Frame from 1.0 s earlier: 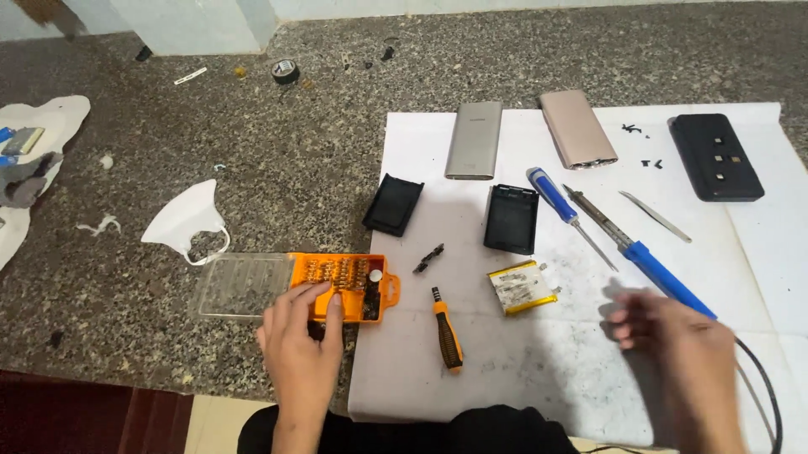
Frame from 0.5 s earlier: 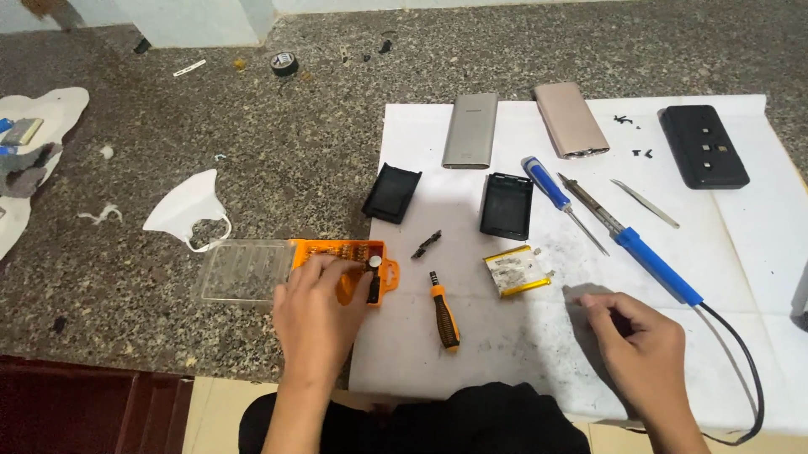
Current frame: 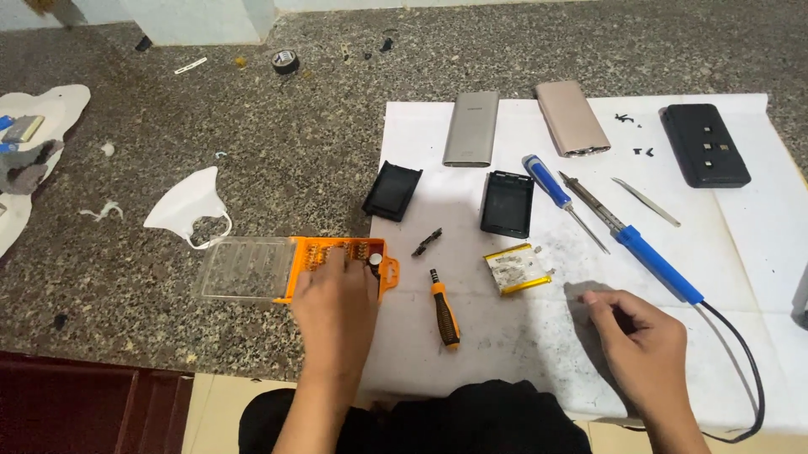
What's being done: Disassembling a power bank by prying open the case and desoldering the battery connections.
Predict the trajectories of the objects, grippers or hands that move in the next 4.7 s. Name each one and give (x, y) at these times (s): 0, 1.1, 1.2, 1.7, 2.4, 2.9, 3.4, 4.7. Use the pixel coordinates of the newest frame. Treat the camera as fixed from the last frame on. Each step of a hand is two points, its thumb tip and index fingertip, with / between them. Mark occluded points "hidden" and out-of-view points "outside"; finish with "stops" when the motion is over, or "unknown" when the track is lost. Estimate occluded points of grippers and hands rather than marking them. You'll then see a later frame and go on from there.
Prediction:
left hand: (355, 263)/(356, 292) (387, 289)/(390, 285) (403, 286)/(402, 282) (431, 275)/(424, 262) (432, 272)/(432, 253) (438, 271)/(448, 259) (424, 275)/(432, 263) (446, 277)/(446, 258)
right hand: (592, 297)/(582, 300) (496, 294)/(497, 295) (449, 300)/(477, 299) (426, 327)/(449, 333) (436, 317)/(432, 304) (434, 319)/(431, 301) (432, 322)/(430, 306) (440, 311)/(434, 290)

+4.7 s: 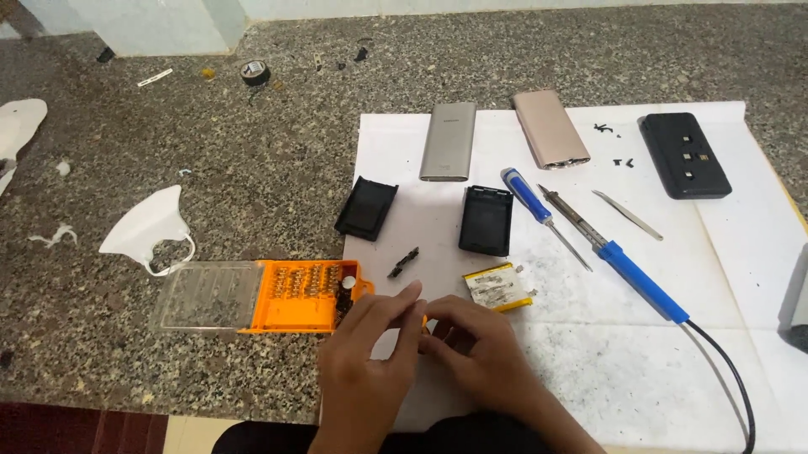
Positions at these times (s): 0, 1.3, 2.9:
orange and black screwdriver: (424, 325) (449, 198) (479, 262)
small metal screwdriver bit: hidden (489, 239) (482, 279)
left hand: (420, 306)/(419, 287) (413, 174)/(443, 165) (498, 199)/(478, 239)
right hand: (417, 339)/(411, 316) (471, 303)/(458, 295) (752, 355)/(760, 400)

